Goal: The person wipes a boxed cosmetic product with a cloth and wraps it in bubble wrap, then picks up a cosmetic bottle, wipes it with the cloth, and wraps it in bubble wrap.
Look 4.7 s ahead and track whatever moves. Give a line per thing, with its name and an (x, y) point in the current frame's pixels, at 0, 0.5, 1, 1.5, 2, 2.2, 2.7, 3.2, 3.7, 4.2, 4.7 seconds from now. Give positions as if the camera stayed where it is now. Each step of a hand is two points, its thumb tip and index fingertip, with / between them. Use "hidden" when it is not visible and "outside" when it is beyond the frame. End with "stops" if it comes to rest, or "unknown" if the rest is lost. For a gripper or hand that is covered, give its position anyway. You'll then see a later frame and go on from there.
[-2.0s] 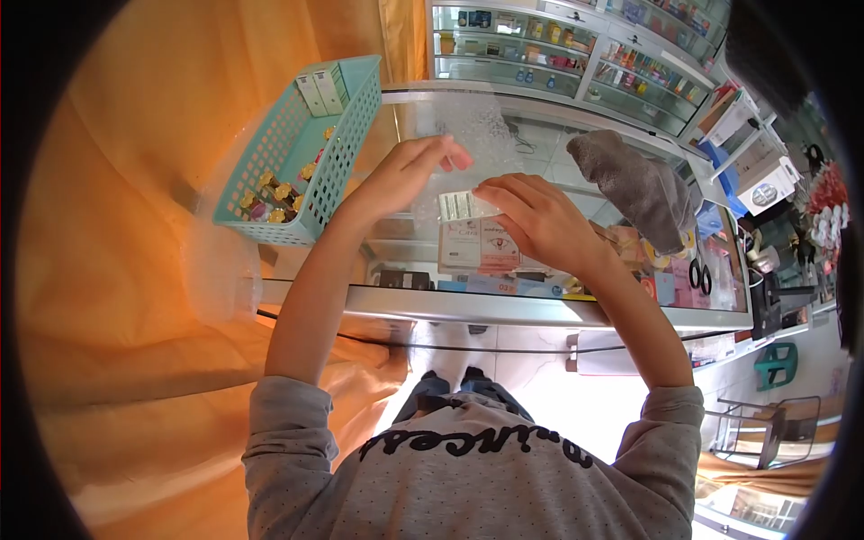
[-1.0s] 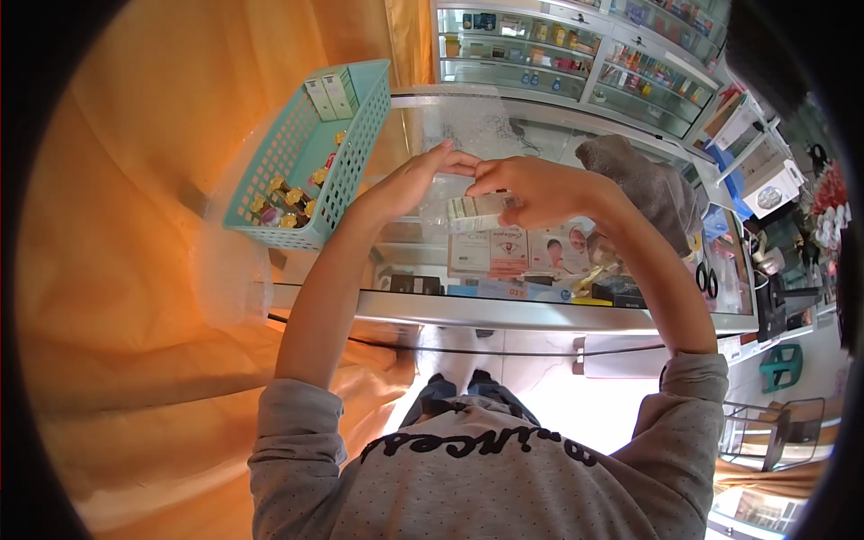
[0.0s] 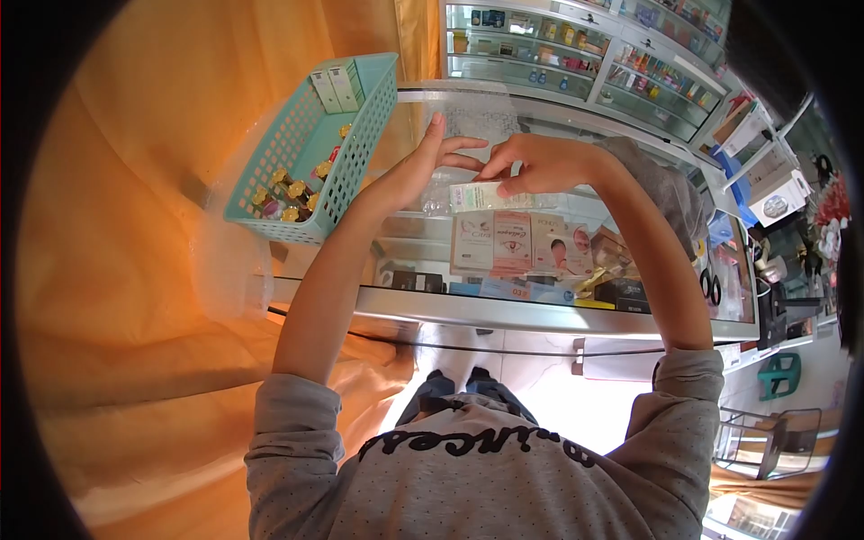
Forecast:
small white and green cosmetic box: (487, 197) (490, 190) (492, 203) (494, 207) (487, 191) (488, 190) (498, 207) (496, 205) (489, 188) (500, 214) (495, 204)
clear bubble wrap sheet: (471, 148) (472, 143) (471, 158) (476, 161) (474, 149) (474, 148) (482, 160) (479, 159) (477, 151) (481, 167) (478, 160)
left hand: (440, 113)/(480, 144) (439, 110)/(479, 143) (425, 105)/(473, 136) (441, 118)/(475, 155) (438, 116)/(474, 150) (438, 115)/(474, 149) (444, 126)/(470, 152) stops
right hand: (503, 196)/(480, 189) (501, 185)/(487, 174) (509, 221)/(488, 188) (507, 223)/(502, 198) (495, 195)/(493, 185) (493, 194)/(486, 174) (515, 227)/(501, 196) (509, 213)/(498, 187) (507, 193)/(504, 176) (521, 239)/(509, 208) (514, 206)/(510, 193)

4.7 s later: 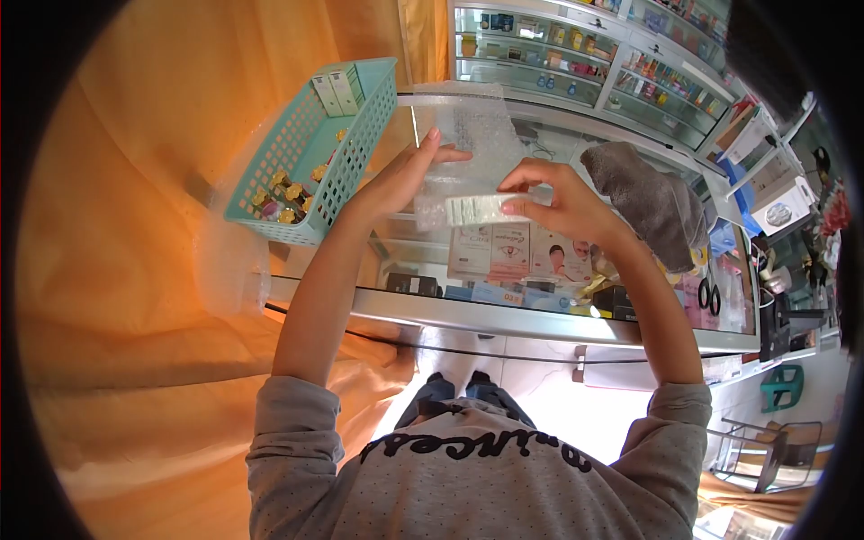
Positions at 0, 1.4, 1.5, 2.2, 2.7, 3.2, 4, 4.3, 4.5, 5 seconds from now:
small white and green cosmetic box: (486, 209) (481, 195) (482, 195) (487, 208) (486, 194) (487, 187) (485, 191) (486, 186) (487, 197) (485, 207)
clear bubble wrap sheet: (471, 165) (473, 160) (474, 159) (476, 170) (476, 162) (476, 157) (480, 167) (481, 166) (479, 175) (475, 184)
left hand: (432, 128)/(466, 157) (468, 201)/(467, 181) (470, 196)/(469, 178) (442, 144)/(460, 161) (440, 139)/(458, 162) (439, 136)/(458, 161) (470, 207)/(471, 179) (468, 204)/(468, 181) (459, 163)/(459, 169) (438, 134)/(455, 162)
right hand: (505, 211)/(502, 198) (499, 210)/(492, 180) (499, 214)/(492, 182) (505, 218)/(495, 192) (502, 194)/(510, 184) (506, 206)/(504, 178) (503, 193)/(501, 183) (499, 208)/(493, 175) (503, 217)/(494, 186) (501, 215)/(487, 189)

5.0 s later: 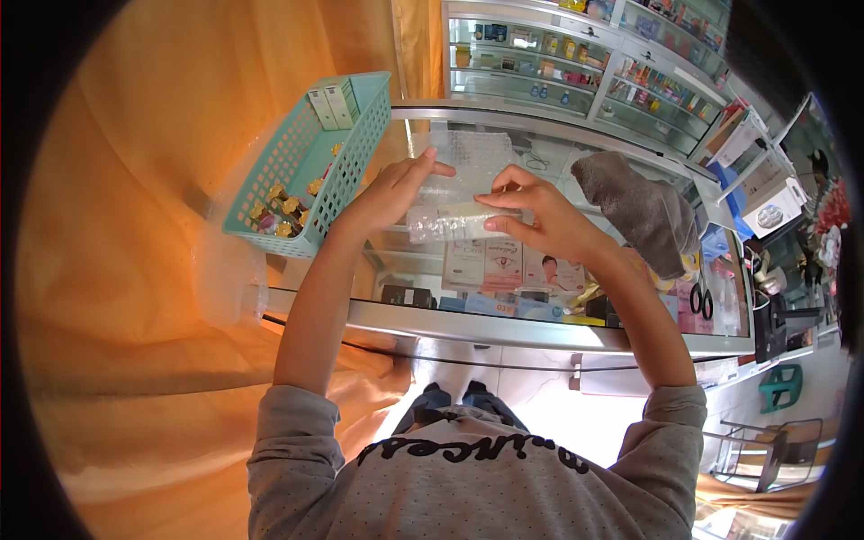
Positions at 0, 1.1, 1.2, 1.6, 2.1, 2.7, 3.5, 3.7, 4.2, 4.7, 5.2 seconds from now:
small white and green cosmetic box: (477, 220) (478, 220) (479, 218) (477, 200) (474, 220) (475, 208) (475, 216) (476, 212) (469, 205) (525, 144) (546, 137)
clear bubble wrap sheet: (467, 197) (468, 201) (469, 199) (471, 190) (468, 214) (473, 207) (473, 213) (473, 212) (467, 205) (518, 140) (526, 132)
left hand: (430, 148)/(447, 175) (427, 148)/(448, 178) (431, 149)/(447, 177) (461, 226)/(460, 198) (437, 152)/(450, 175) (463, 216)/(459, 200) (460, 193)/(458, 185) (460, 220)/(458, 196) (458, 190)/(456, 188) (453, 102)/(476, 122) (485, 107)/(491, 138)
right hand: (492, 227)/(478, 202) (496, 231)/(486, 208) (495, 222)/(485, 202) (493, 202)/(494, 190) (492, 233)/(491, 206) (488, 207)/(491, 194) (492, 229)/(484, 200) (492, 222)/(485, 196) (488, 225)/(481, 187) (529, 152)/(523, 143) (545, 142)/(545, 133)

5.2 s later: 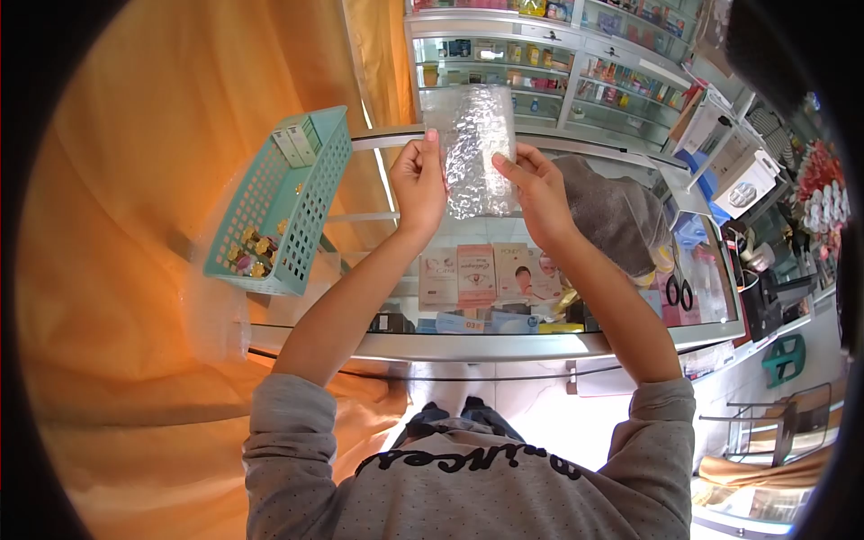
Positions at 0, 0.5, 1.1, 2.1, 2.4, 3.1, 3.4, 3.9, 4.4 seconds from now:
small white and green cosmetic box: (494, 153) (489, 150) (469, 162) (477, 157) (462, 154) (448, 181) (446, 186) (469, 159) (457, 145)
clear bubble wrap sheet: (474, 151) (473, 150) (465, 162) (474, 158) (461, 154) (448, 181) (446, 186) (468, 159) (456, 145)
left hand: (431, 132)/(441, 161) (432, 131)/(439, 159) (440, 144)/(445, 167) (472, 152)/(470, 154) (461, 144)/(469, 153) (422, 128)/(425, 131) (419, 131)/(420, 142) (469, 171)/(464, 170) (458, 152)/(455, 159)
right hand: (493, 158)/(495, 148) (491, 158)/(488, 147) (474, 173)/(467, 159) (481, 171)/(488, 165) (475, 175)/(481, 163) (461, 199)/(469, 184) (456, 202)/(462, 188) (481, 172)/(485, 164) (472, 203)/(472, 156)

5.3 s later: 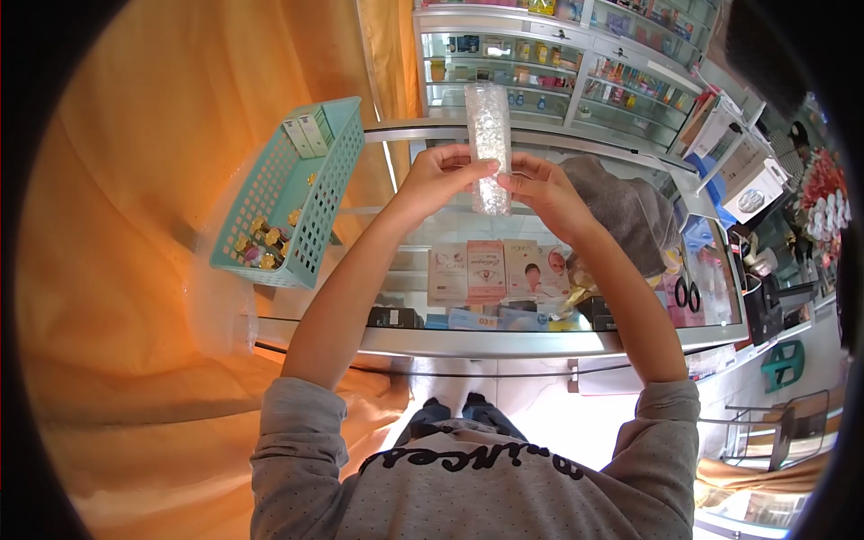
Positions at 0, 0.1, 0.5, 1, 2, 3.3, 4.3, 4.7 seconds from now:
small white and green cosmetic box: (490, 147) (493, 149) (495, 146) (440, 190) (354, 186) hidden (352, 204) (352, 204)
clear bubble wrap sheet: (490, 147) (493, 149) (493, 146) (440, 190) (354, 186) hidden (352, 204) (352, 204)
clear bubble wrap sheet: hidden hidden hidden hidden hidden (226, 300) (190, 260) (421, 202)
left hand: (493, 165)/(486, 160) (495, 166)/(489, 161) (495, 165)/(486, 153) (435, 196)/(406, 160) (353, 237)/(355, 206) (148, 281)/(156, 269) (175, 214)/(190, 185) (394, 136)/(388, 104)
right hand: (499, 177)/(491, 159) (504, 171)/(490, 158) (508, 165)/(496, 154) (449, 188)/(452, 177) (367, 202)/(370, 204) (214, 267)/(211, 246) (191, 254)/(176, 240) (460, 85)/(432, 133)

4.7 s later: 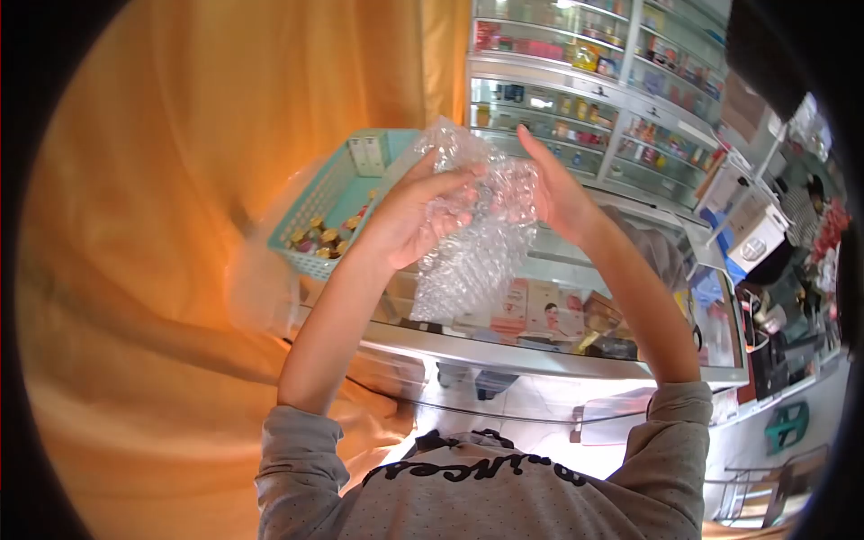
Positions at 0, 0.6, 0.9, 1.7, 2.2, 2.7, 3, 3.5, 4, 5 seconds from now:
clear bubble wrap sheet: (470, 223) (504, 262) (500, 255) (499, 254) (500, 251) (495, 248) stops
left hand: (460, 165)/(454, 140) (495, 220)/(494, 184) (490, 197)/(490, 182) (475, 200)/(456, 163) (494, 236)/(489, 205) (492, 228)/(492, 199) (492, 240)/(495, 215) (487, 238)/(491, 212) (488, 237)/(488, 210) (476, 234)/(472, 222)
right hand: (512, 134)/(485, 170) (530, 197)/(524, 182) (528, 193)/(522, 180) (495, 251)/(498, 220) (506, 244)/(505, 228) (506, 246)/(505, 228) (512, 241)/(508, 222) (510, 247)/(506, 232) (510, 244)/(504, 228) (493, 233)/(488, 222)

